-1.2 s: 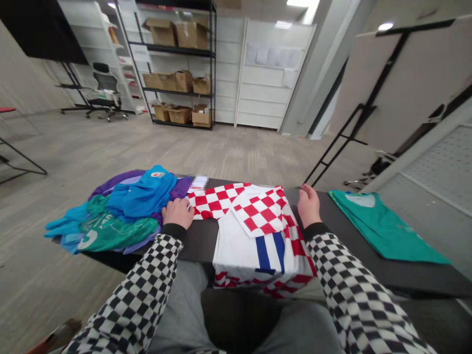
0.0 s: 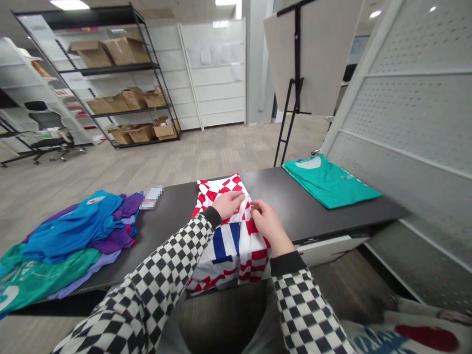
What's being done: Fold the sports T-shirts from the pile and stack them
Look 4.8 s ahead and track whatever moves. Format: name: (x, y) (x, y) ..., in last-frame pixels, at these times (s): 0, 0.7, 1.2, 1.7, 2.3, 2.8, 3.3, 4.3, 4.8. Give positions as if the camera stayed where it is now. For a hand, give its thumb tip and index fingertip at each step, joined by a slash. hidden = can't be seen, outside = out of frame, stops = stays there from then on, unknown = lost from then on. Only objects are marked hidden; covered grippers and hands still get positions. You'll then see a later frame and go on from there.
red and white checkered jersey: (227, 232) (221, 225) (218, 224) (213, 230) (218, 231) (219, 234) (221, 234) (218, 231) (220, 229)
left hand: (242, 196)/(241, 197) (198, 186)/(198, 188) (186, 192)/(187, 191) (170, 282)/(172, 281) (182, 279)/(181, 280) (191, 292)/(196, 298) (183, 274)/(190, 272) (196, 273)/(198, 274) (205, 277)/(200, 280)
right hand: (254, 211)/(248, 206) (234, 222)/(227, 215) (234, 222)/(228, 213) (223, 220)/(221, 211) (191, 280)/(189, 268) (189, 274)/(197, 280) (192, 270)/(194, 268) (204, 259)/(205, 258) (212, 258)/(213, 258)

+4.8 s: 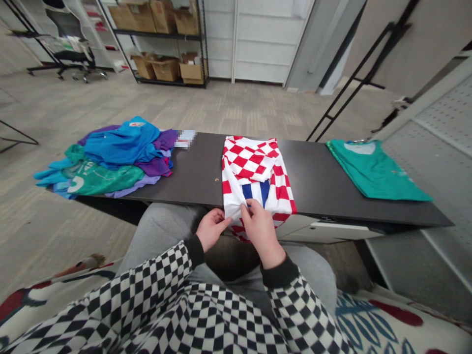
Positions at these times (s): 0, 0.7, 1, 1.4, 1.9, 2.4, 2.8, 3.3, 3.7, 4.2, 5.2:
red and white checkered jersey: (255, 184) (255, 185) (255, 187) (255, 191) (252, 212) (251, 215) (251, 216) (249, 213) (250, 211) (251, 218) (252, 211)
left hand: (233, 218)/(225, 219) (237, 224)/(233, 219) (237, 223)/(233, 217) (244, 245)/(240, 237) (228, 256)/(234, 246) (226, 293)/(228, 268) (222, 293)/(222, 253) (244, 302)/(240, 297) (233, 311)/(235, 300) (218, 277)/(232, 275) (230, 284)/(237, 283)
right hand: (243, 205)/(242, 206) (290, 196)/(286, 204) (282, 224)/(282, 228) (267, 237)/(265, 227) (284, 260)/(274, 244) (286, 299)/(294, 271) (269, 333)/(275, 313) (276, 300)/(275, 300) (254, 317)/(246, 309) (303, 333)/(269, 306) (277, 314)/(257, 299)

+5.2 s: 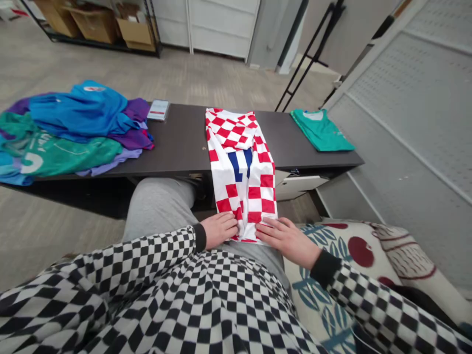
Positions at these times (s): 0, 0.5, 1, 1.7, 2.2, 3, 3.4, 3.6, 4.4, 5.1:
red and white checkered jersey: (240, 172) (238, 164) (245, 135) (239, 145) (239, 134) (233, 147) (230, 179) (231, 159) (232, 144) (215, 144)
left hand: (231, 233)/(236, 231) (219, 221)/(236, 216) (220, 119)/(235, 116) (216, 111)/(217, 105) (222, 119)/(228, 114) (203, 168)/(213, 168) (202, 126)/(202, 137) (205, 126)/(205, 132) (220, 121)/(224, 116) (200, 147)/(199, 135)
right hand: (270, 239)/(255, 234) (282, 217)/(266, 214) (280, 119)/(273, 121) (252, 109)/(255, 104) (257, 113)/(252, 110) (277, 173)/(270, 171) (276, 136)/(277, 141) (256, 132)/(258, 137) (261, 105)/(261, 111) (280, 129)/(276, 130)

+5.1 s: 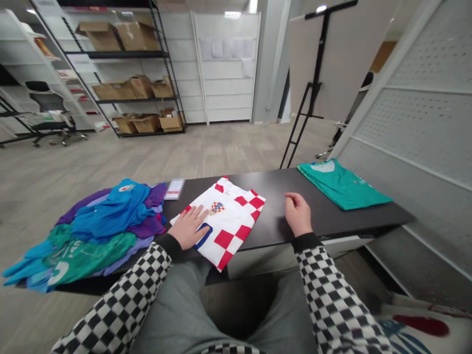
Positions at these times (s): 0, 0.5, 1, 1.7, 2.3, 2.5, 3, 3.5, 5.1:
red and white checkered jersey: (223, 218) (242, 207) (247, 222) (319, 257) (347, 151) (338, 182) (335, 181) (336, 182) (325, 188)
left hand: (208, 226)/(207, 211) (237, 225)/(231, 209) (225, 255)/(238, 253) (294, 174)/(289, 180) (356, 171)/(355, 173) (346, 204)/(344, 203) (344, 204)/(339, 208) (357, 205)/(352, 208) (290, 234)/(294, 237)
right hand: (287, 199)/(284, 197) (255, 249)/(250, 231) (289, 248)/(277, 244) (383, 186)/(376, 189) (413, 153)/(411, 153) (391, 200)/(386, 193) (387, 201)/(376, 196) (393, 202)/(389, 194) unknown

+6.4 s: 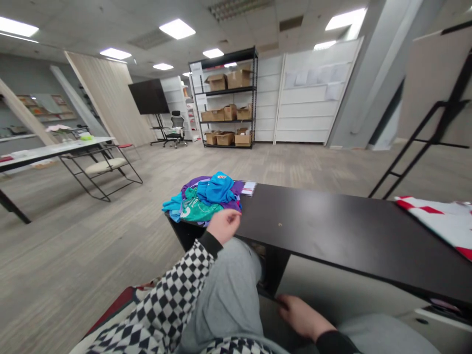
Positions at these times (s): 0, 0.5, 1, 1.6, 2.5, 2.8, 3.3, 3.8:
blue marathon T-shirt: (218, 189) (219, 187) (286, 214) (300, 223) (307, 217) (299, 217) (306, 222) (314, 239)
left hand: (236, 217)/(240, 217) (215, 189)/(212, 189) (293, 174)/(288, 184) (283, 199)/(276, 203) (279, 192)/(278, 198) (269, 190)/(268, 195) (276, 190)/(277, 190) (287, 229)/(286, 223)
right hand: (282, 311)/(275, 309) (288, 323)/(283, 322) (284, 328)/(281, 323) (295, 250)/(288, 252) (322, 225)/(323, 211) (309, 212)/(306, 212) (342, 198)/(343, 210) (340, 240)/(333, 225)

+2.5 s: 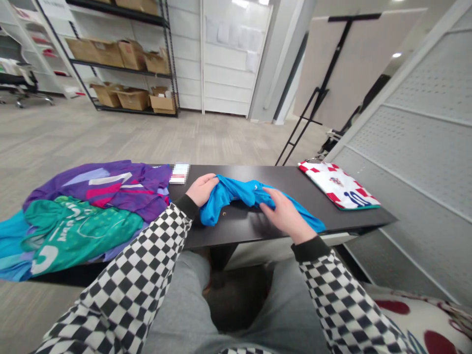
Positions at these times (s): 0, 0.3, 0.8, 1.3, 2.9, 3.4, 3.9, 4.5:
blue marathon T-shirt: (247, 197) (240, 198) (248, 204) (254, 215) (286, 233) (285, 256) (283, 285) (251, 220)
left hand: (220, 178)/(218, 185) (207, 175)/(206, 181) (216, 175)/(216, 175) (232, 218)/(229, 210) (205, 221)/(212, 219) unknown
right hand: (262, 204)/(261, 188) (252, 195)/(248, 194) (284, 178)/(282, 188) (276, 214)/(270, 200) (378, 225)/(364, 227) unknown

